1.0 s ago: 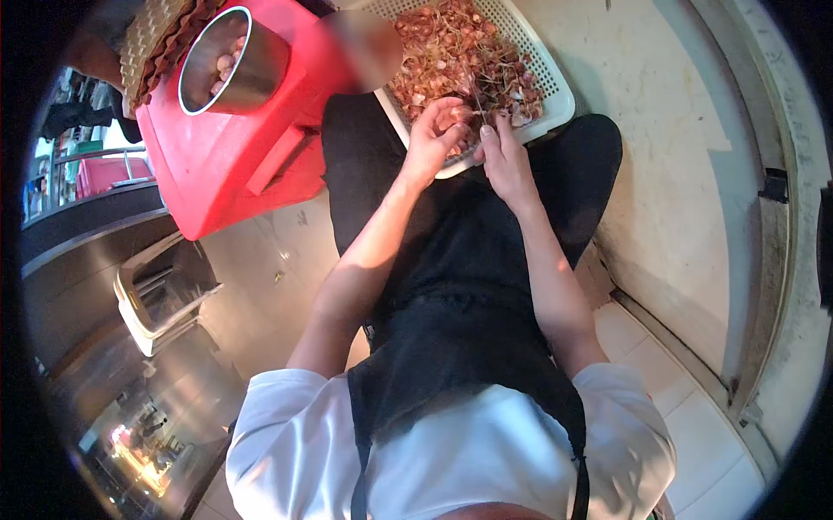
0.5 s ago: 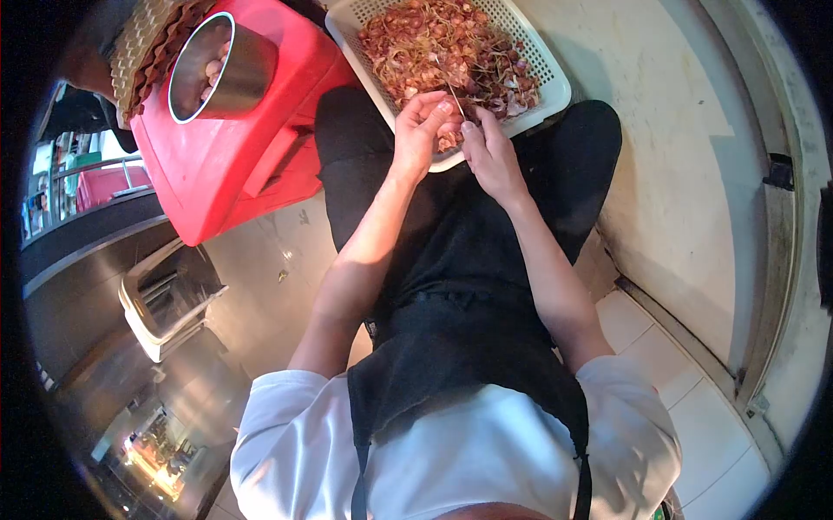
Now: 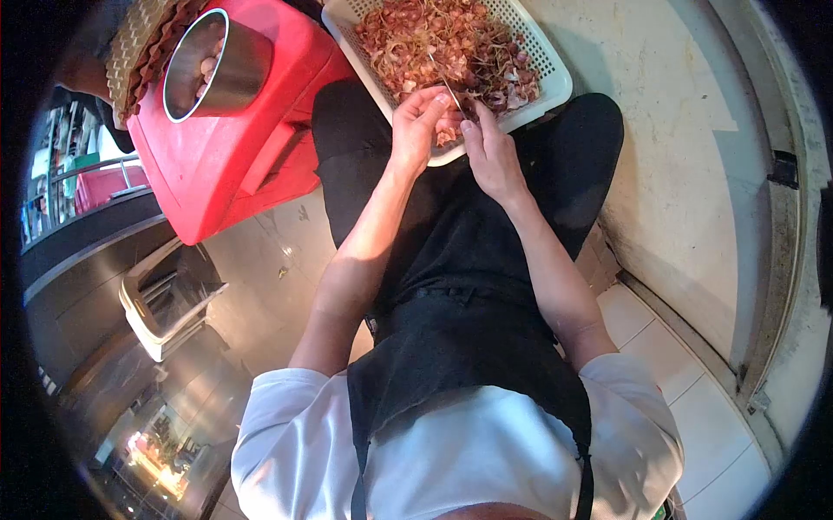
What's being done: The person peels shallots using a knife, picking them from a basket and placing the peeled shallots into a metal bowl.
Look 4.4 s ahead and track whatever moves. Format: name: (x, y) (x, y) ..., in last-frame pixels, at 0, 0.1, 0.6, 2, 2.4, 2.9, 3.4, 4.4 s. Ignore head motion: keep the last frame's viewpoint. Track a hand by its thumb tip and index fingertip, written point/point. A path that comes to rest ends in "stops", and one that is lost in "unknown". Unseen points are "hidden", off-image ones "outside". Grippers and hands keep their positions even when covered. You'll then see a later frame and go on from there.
small knife with white handle: (457, 101) (456, 103) (463, 106) (475, 108) (478, 109) (453, 103) (450, 105) (449, 98)
right hand: (465, 123)/(475, 105) (465, 124)/(474, 104) (468, 119)/(472, 107) (475, 110)/(466, 97) (481, 110)/(468, 108) (462, 124)/(471, 101) (460, 126)/(468, 105) (457, 116)/(465, 100)

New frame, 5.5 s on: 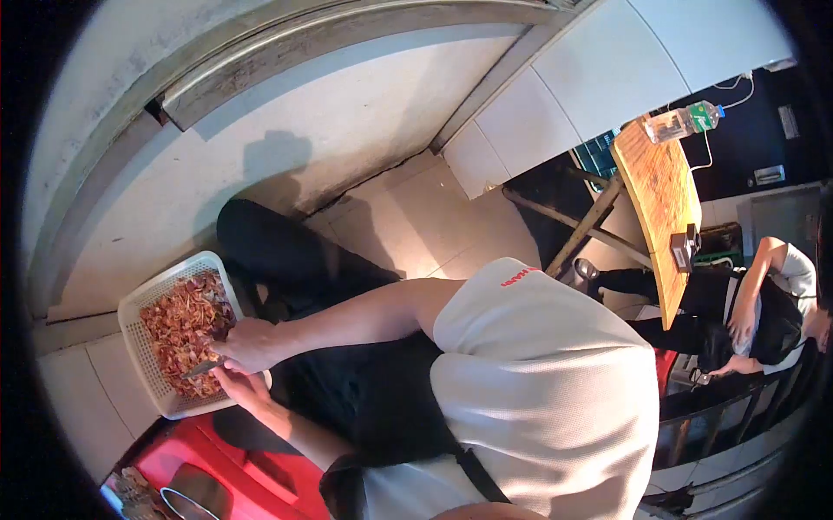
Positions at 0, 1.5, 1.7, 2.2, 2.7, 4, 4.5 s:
small knife with white handle: (208, 367) (215, 359) (212, 351) (214, 348) (217, 346) (226, 342) (225, 343)
right hand: (233, 367)/(223, 349) (224, 360)/(222, 352) (222, 352)/(222, 351) (224, 350)/(223, 352) stops

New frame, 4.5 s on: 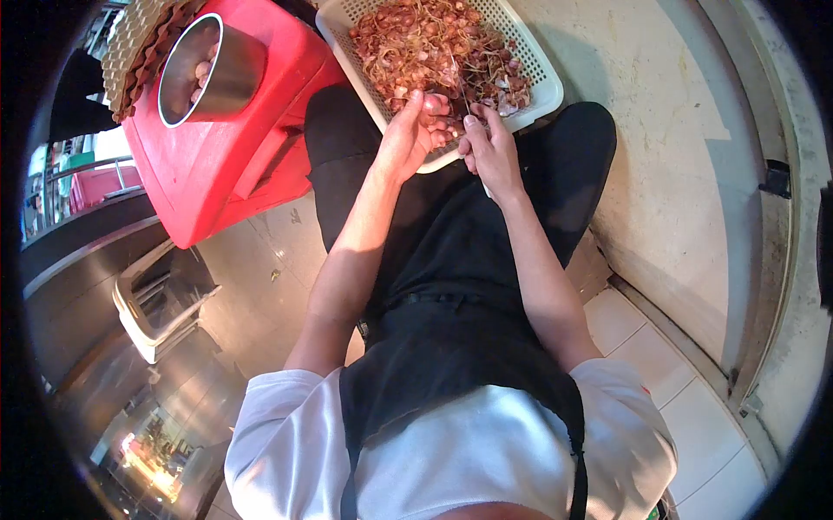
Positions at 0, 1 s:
small knife with white handle: (467, 114) (446, 110)
left hand: (415, 94)/(438, 103) (431, 104)/(447, 95)
right hand: (469, 118)/(468, 110) (452, 130)/(460, 106)

